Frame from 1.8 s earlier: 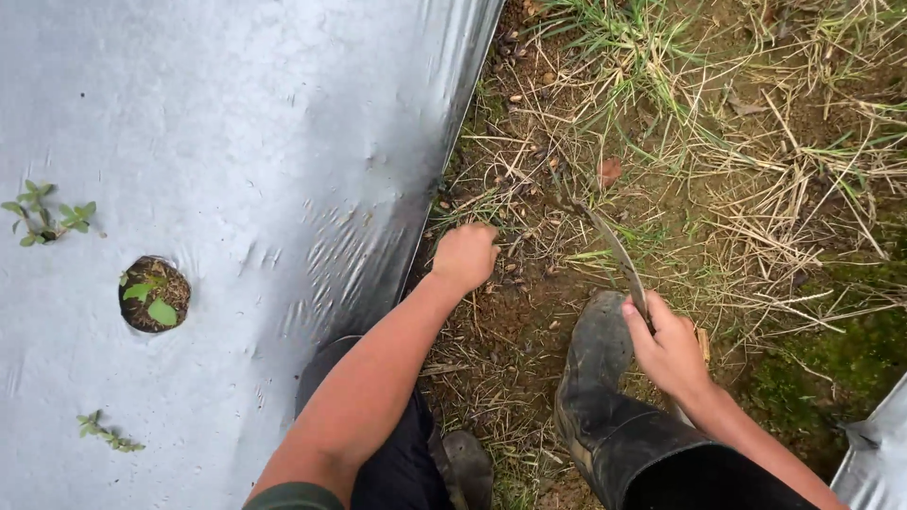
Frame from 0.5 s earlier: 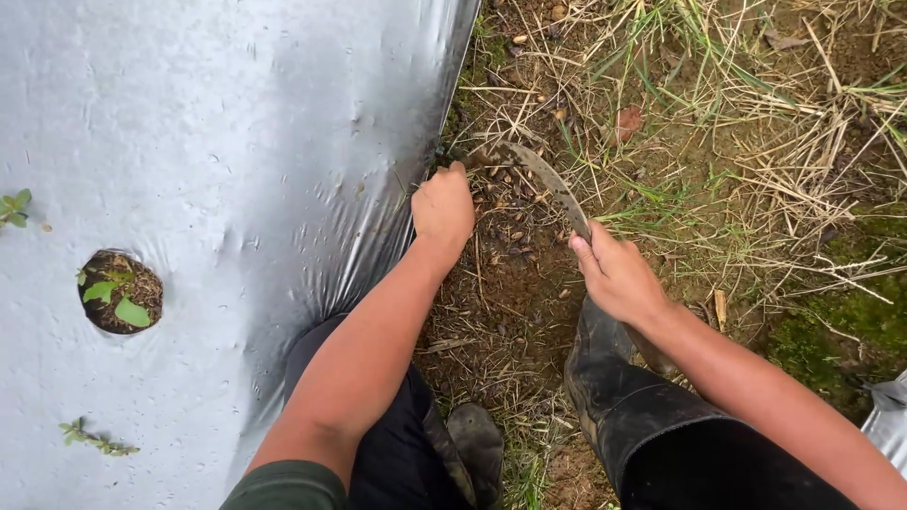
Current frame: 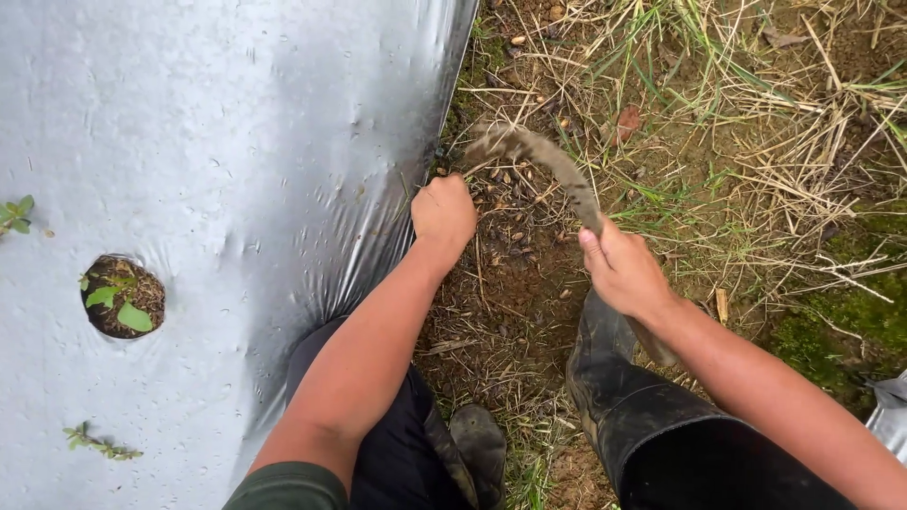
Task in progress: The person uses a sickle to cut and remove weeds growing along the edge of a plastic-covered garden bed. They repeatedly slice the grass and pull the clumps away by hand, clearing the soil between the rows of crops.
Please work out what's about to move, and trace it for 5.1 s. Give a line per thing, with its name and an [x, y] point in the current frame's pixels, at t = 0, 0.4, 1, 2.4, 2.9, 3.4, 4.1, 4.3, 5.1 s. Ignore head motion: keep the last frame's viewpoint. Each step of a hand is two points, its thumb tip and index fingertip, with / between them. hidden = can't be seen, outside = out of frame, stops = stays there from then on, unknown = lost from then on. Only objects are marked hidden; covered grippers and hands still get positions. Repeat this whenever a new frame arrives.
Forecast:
curved sickle with wooden handle: [591, 220] [590, 223] [601, 217] [751, 303] [687, 296] [709, 306] [716, 313] [747, 315] [717, 270]
reddish-brown dead leaf: [628, 122] [628, 122] [628, 122] [628, 122] [628, 122] [628, 122] [628, 122] [628, 122] [590, 146]
tuft of green grass: [655, 207] [655, 207] [655, 207] [638, 192] [581, 249] [580, 249] [587, 281] [594, 283] [632, 296]
left hand: [452, 202]/[450, 199] [455, 204]/[450, 199] [457, 216]/[451, 211] [581, 242]/[588, 223] [539, 233]/[538, 229] [536, 239]/[538, 227] [563, 311]/[557, 304] [616, 258]/[618, 249] [580, 178]/[573, 173]
right hand: [587, 239]/[582, 248] [585, 235]/[583, 253] [590, 233]/[583, 243] [736, 308]/[710, 328] [678, 305]/[669, 337] [689, 307]/[671, 334] [700, 317]/[681, 351] [732, 317]/[702, 347] [705, 278]/[687, 295]

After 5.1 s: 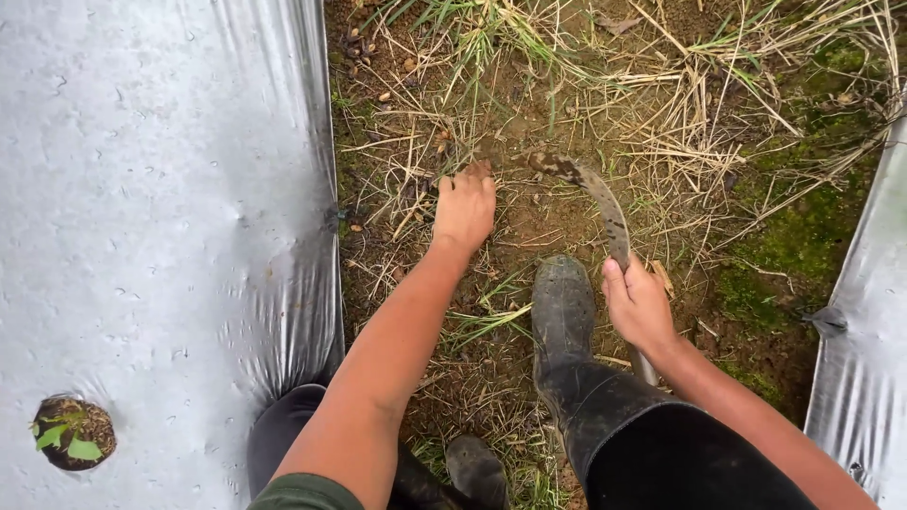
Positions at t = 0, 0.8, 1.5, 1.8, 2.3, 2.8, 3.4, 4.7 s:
curved sickle with wooden handle: [619, 252] [617, 250] [612, 247] [614, 254] [621, 247] [608, 246] [600, 244] [566, 196]
bunch of dry grass stalks: hidden hidden hidden hidden [412, 182] [407, 179] [376, 205] [410, 196]
left hand: [483, 199]/[477, 195] [482, 207]/[482, 208] [480, 214]/[479, 217] [467, 229]/[468, 236] [494, 246]/[487, 227] [429, 211]/[437, 186] [427, 189]/[405, 185] [454, 182]/[453, 187]
right hand: [610, 263]/[602, 282] [601, 259]/[591, 293] [603, 256]/[599, 295] [602, 264]/[600, 300] [607, 259]/[601, 292] [596, 255]/[594, 288] [588, 257]/[588, 286] [550, 211]/[546, 231]

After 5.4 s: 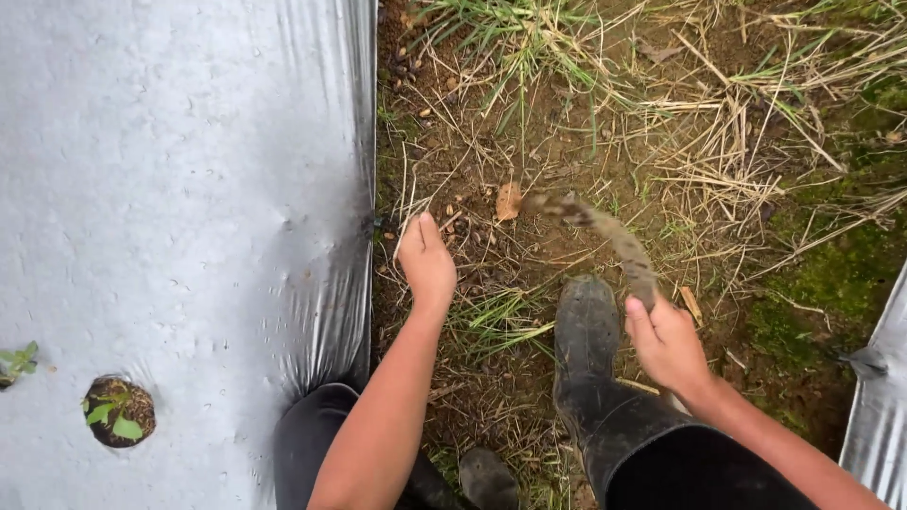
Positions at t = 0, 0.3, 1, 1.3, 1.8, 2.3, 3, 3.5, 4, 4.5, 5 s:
curved sickle with wooden handle: [642, 288] [652, 284] [582, 195] [585, 227] [729, 302] [722, 334] [831, 348] outside outside outside outside
bunch of dry grass stalks: [408, 220] [391, 243] [380, 244] [394, 255] [447, 277] [447, 277] [447, 277] [447, 277] [447, 277] [447, 277] hidden
left hand: [424, 225]/[445, 245] [444, 170]/[448, 156] [430, 201]/[432, 214] [440, 225]/[449, 241] [550, 313]/[533, 269] [582, 241]/[579, 242] [608, 261]/[609, 270] [639, 241]/[623, 249] [631, 262]/[611, 273] [615, 245]/[603, 250] [627, 229]/[614, 240]
right hand: [637, 310]/[622, 335] [643, 294]/[633, 325] [566, 211]/[557, 230] [568, 246]/[562, 263] [712, 309]/[692, 328] [707, 341]/[686, 359] [831, 369]/[843, 356] outside outside outside outside

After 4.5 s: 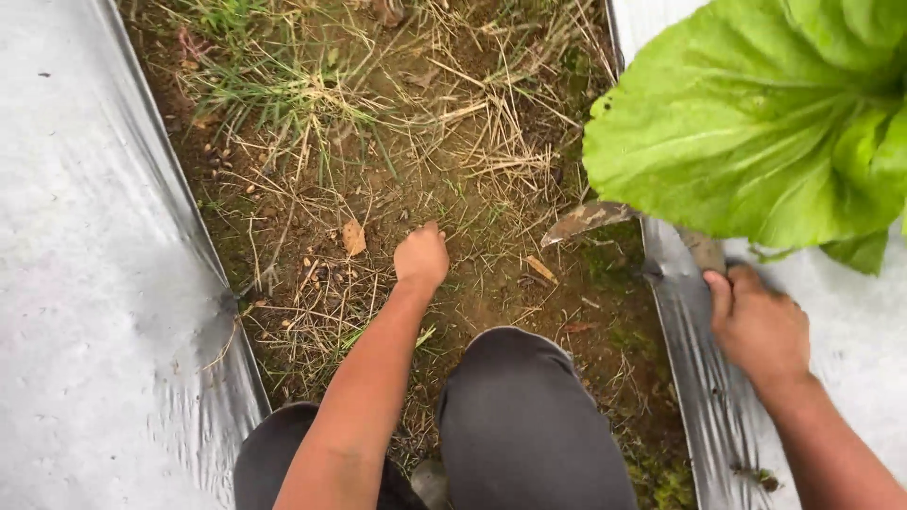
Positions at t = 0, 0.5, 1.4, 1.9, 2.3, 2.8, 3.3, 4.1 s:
curved sickle with wooden handle: [709, 255] [711, 259] [512, 166] [524, 142] [544, 136] [531, 151] [514, 138] [529, 135]
left hand: [440, 235]/[436, 242] [439, 219]/[433, 232] [448, 197]/[440, 203] [448, 185]/[448, 184] [475, 199]/[449, 190] [416, 215]/[413, 218] [454, 210]/[439, 210] [476, 233]/[471, 228]
right hand: [712, 275]/[728, 295] [709, 279]/[730, 297] [511, 182]/[519, 179] [515, 156]/[505, 160] [535, 152]/[526, 149] [524, 161]/[512, 155] [506, 152]/[497, 142] [525, 148]/[517, 146]

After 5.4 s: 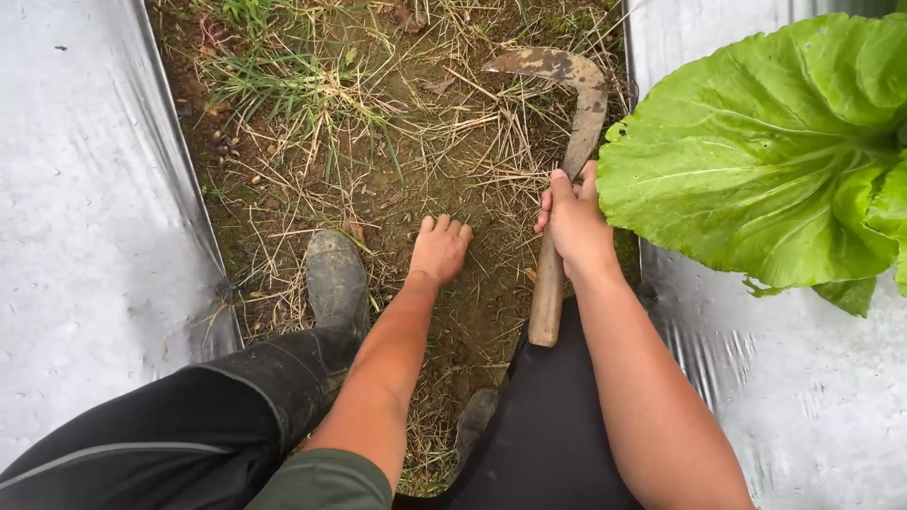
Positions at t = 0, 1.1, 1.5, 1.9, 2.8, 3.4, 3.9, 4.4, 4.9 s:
curved sickle with wooden handle: [575, 160] [557, 165] [562, 168] [531, 165] [532, 170] [542, 173] [556, 174] [555, 176] [570, 183]
left hand: [463, 241]/[461, 240] [488, 247]/[485, 244] [483, 239]/[483, 240] [467, 284]/[456, 265] [471, 278]/[469, 275] [466, 283]/[460, 281] [493, 289]/[488, 285] [511, 270]/[508, 267] [537, 258]/[532, 256]
right hand: [558, 175]/[566, 170] [542, 177]/[543, 175] [545, 180]/[549, 177] [516, 175]/[518, 171] [517, 180]/[519, 175] [526, 184]/[528, 177] [539, 184]/[543, 180] [538, 185]/[543, 182] [553, 191]/[557, 189]

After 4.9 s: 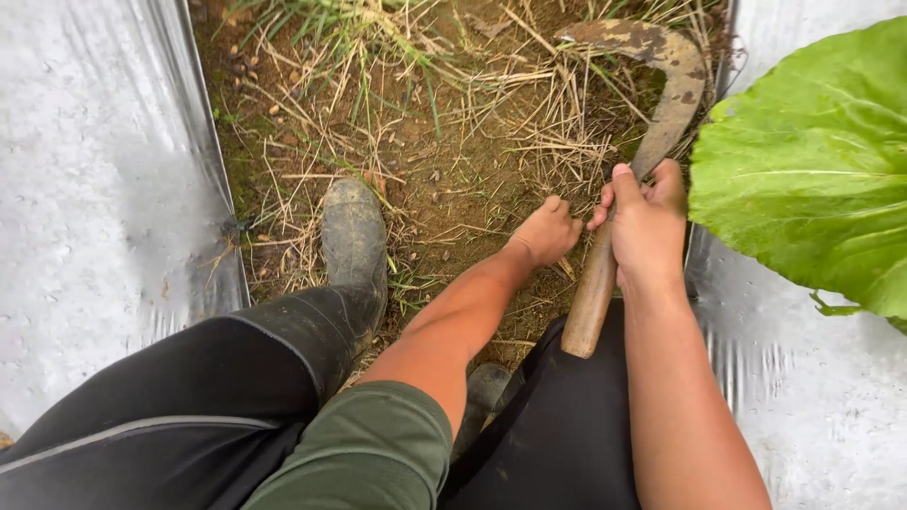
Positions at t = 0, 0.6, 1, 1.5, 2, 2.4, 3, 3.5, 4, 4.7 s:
curved sickle with wooden handle: [645, 160] [626, 149] [617, 148] [668, 183] [663, 158] [637, 135] [604, 143] [630, 139] [650, 140] [622, 285]
small clump of grass and straw: hidden hidden [558, 45] [558, 45] [559, 48] [529, 48] [530, 56] [514, 72] [529, 209] [532, 217]
left hand: [571, 237]/[565, 233] [430, 224]/[405, 217] [512, 196]/[527, 170] [537, 95]/[581, 34] [533, 110]/[547, 96] [503, 114]/[504, 104] [498, 103]/[492, 106] [494, 108]/[489, 114] [491, 228]/[501, 226] [531, 95]/[568, 90]
right hand: [624, 166]/[627, 164] [601, 172]/[613, 155] [603, 161]/[623, 137] [650, 213]/[647, 198] [633, 189]/[644, 169] [623, 145]/[616, 157] [593, 156]/[584, 177] [609, 157]/[596, 173] [633, 153]/[624, 176] [605, 304]/[605, 312]

